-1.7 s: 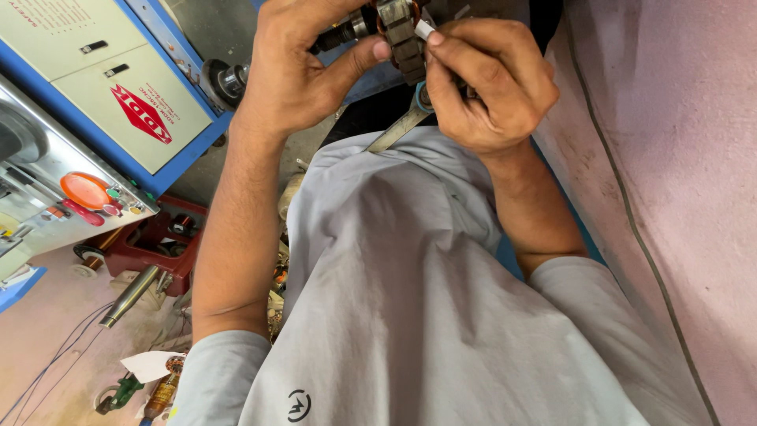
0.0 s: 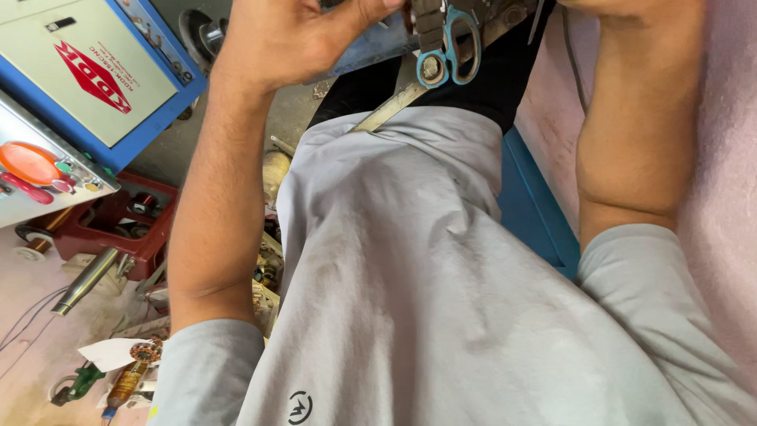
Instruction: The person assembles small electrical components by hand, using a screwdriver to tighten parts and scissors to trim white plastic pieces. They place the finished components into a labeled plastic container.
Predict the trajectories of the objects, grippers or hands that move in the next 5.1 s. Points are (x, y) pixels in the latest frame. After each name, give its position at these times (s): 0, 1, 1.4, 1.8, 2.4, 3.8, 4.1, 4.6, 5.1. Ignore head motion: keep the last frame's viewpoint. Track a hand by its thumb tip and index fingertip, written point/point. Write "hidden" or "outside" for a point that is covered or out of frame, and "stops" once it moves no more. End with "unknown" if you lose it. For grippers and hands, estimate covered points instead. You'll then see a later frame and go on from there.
green-handled screwdriver: hidden hidden hidden outside outside outside outside (587, 31) (500, 23)

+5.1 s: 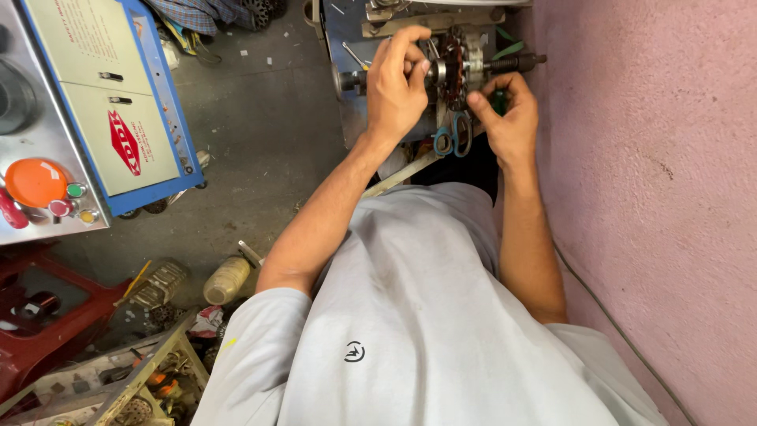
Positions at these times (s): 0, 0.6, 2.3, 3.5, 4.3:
green-handled screwdriver: (498, 102) hidden (375, 120) stops
clear 14 BC tub of white pieces: outside outside (364, 126) (33, 260) (167, 222)
clear lid marked 14 BC: hidden hidden (371, 132) (141, 119) (161, 214)
left hand: (426, 60)/(429, 33) (368, 139)/(362, 129) (231, 53)/outside outside (26, 179)/(60, 140)
right hand: (469, 93)/(485, 90) (399, 150)/(375, 124) (439, 231)/(435, 193) (251, 200)/(246, 153) (279, 139)/(256, 101)

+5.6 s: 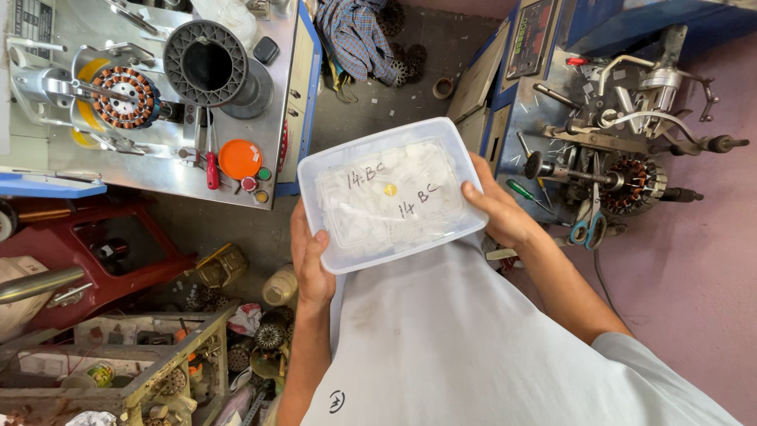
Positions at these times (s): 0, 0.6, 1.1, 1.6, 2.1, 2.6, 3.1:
clear 14 BC tub of white pieces: (393, 199) (328, 167) (200, 42) (159, 70) (159, 70) (159, 70) hidden
clear lid marked 14 BC: (393, 193) (320, 165) (185, 39) (155, 51) (155, 51) (155, 51) hidden
left hand: (324, 235)/(315, 191) (259, 215)/(235, 185) (197, 103)/(174, 105) (151, 274)/(125, 245) (276, 420)/(234, 385) outside/(376, 413) (346, 351)/(350, 332)
right hand: (468, 185)/(461, 154) (388, 172)/(394, 97) outside (161, 234)/(122, 227) (269, 407)/outside (235, 299)/(220, 292) (175, 305)/(170, 298)

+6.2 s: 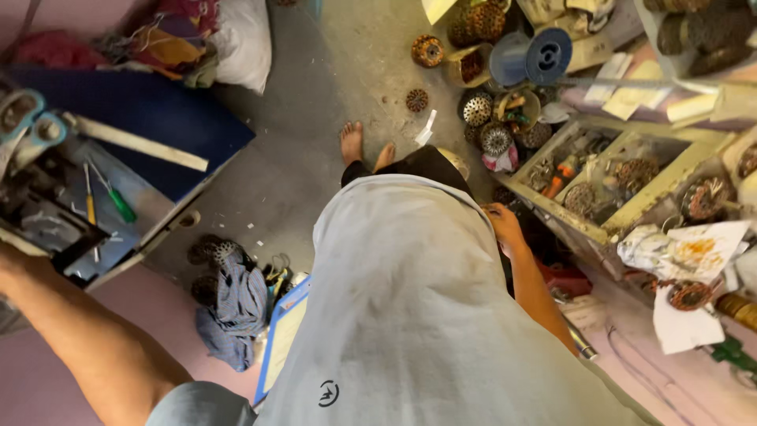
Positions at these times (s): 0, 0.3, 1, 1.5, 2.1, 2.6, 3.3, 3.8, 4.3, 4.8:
yellowed 16-BS plastic tub: hidden hidden hidden hidden hidden hidden (606, 94) (462, 87) (378, 269) (348, 265)
yellowed lid marked 16-BS: hidden hidden hidden hidden hidden hidden (609, 89) (456, 84) (373, 262) (344, 258)
right hand: (477, 206)/(475, 203) (469, 224)/(466, 222) (496, 116)/(495, 119) (405, 131)/(413, 124) (399, 154)/(398, 145) (432, 50)/(435, 48) (603, 111)/(618, 112) (463, 122)/(457, 91) (254, 345)/(254, 317) (237, 361)/(234, 337)

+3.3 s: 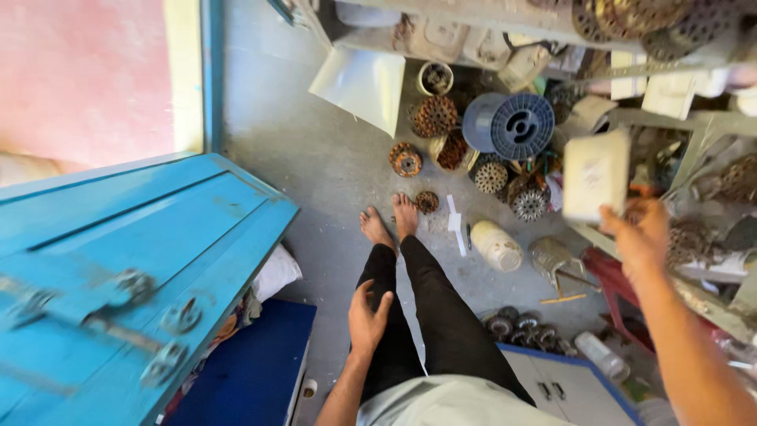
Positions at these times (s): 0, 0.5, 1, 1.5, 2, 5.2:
yellowed 16-BS plastic tub: (595, 178) outside outside outside outside outside
yellowed lid marked 16-BS: (595, 175) outside outside outside outside hidden
left hand: (391, 293)/(370, 278) outside outside outside outside outside
right hand: (598, 209)/(621, 200) outside outside outside outside outside

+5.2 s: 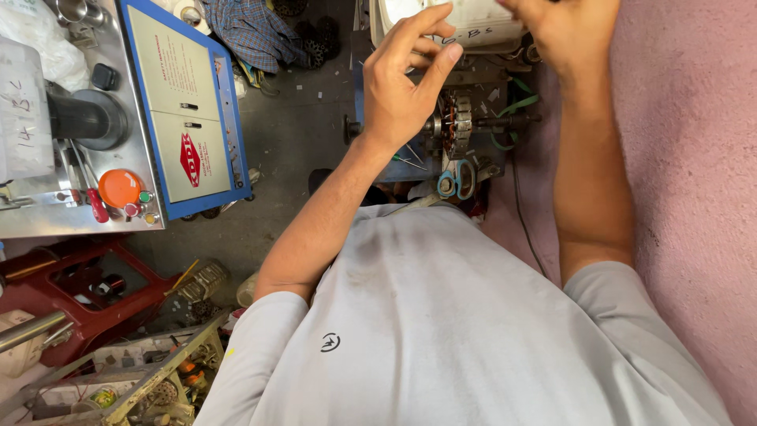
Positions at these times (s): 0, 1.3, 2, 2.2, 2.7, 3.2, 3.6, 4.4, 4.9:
small white insulation piece: hidden (463, 165) (471, 123) (472, 124) (475, 123) (466, 122) (466, 128) (542, 102) (513, 126)
left hand: (457, 48)/(447, 9) (455, 173)/(456, 165) (461, 137)/(456, 116) (459, 138)/(454, 117) (453, 128)/(455, 119) (454, 127)/(456, 117) (454, 137)/(454, 124) (457, 156)/(453, 118) (453, 107)/(444, 101)
right hand: outside (465, 167)/(468, 152) (475, 123)/(478, 118) (472, 127)/(477, 118) (481, 122)/(483, 119) (474, 122)/(477, 118) (475, 130)/(481, 121) (555, 97)/(553, 93) (523, 124)/(527, 119)

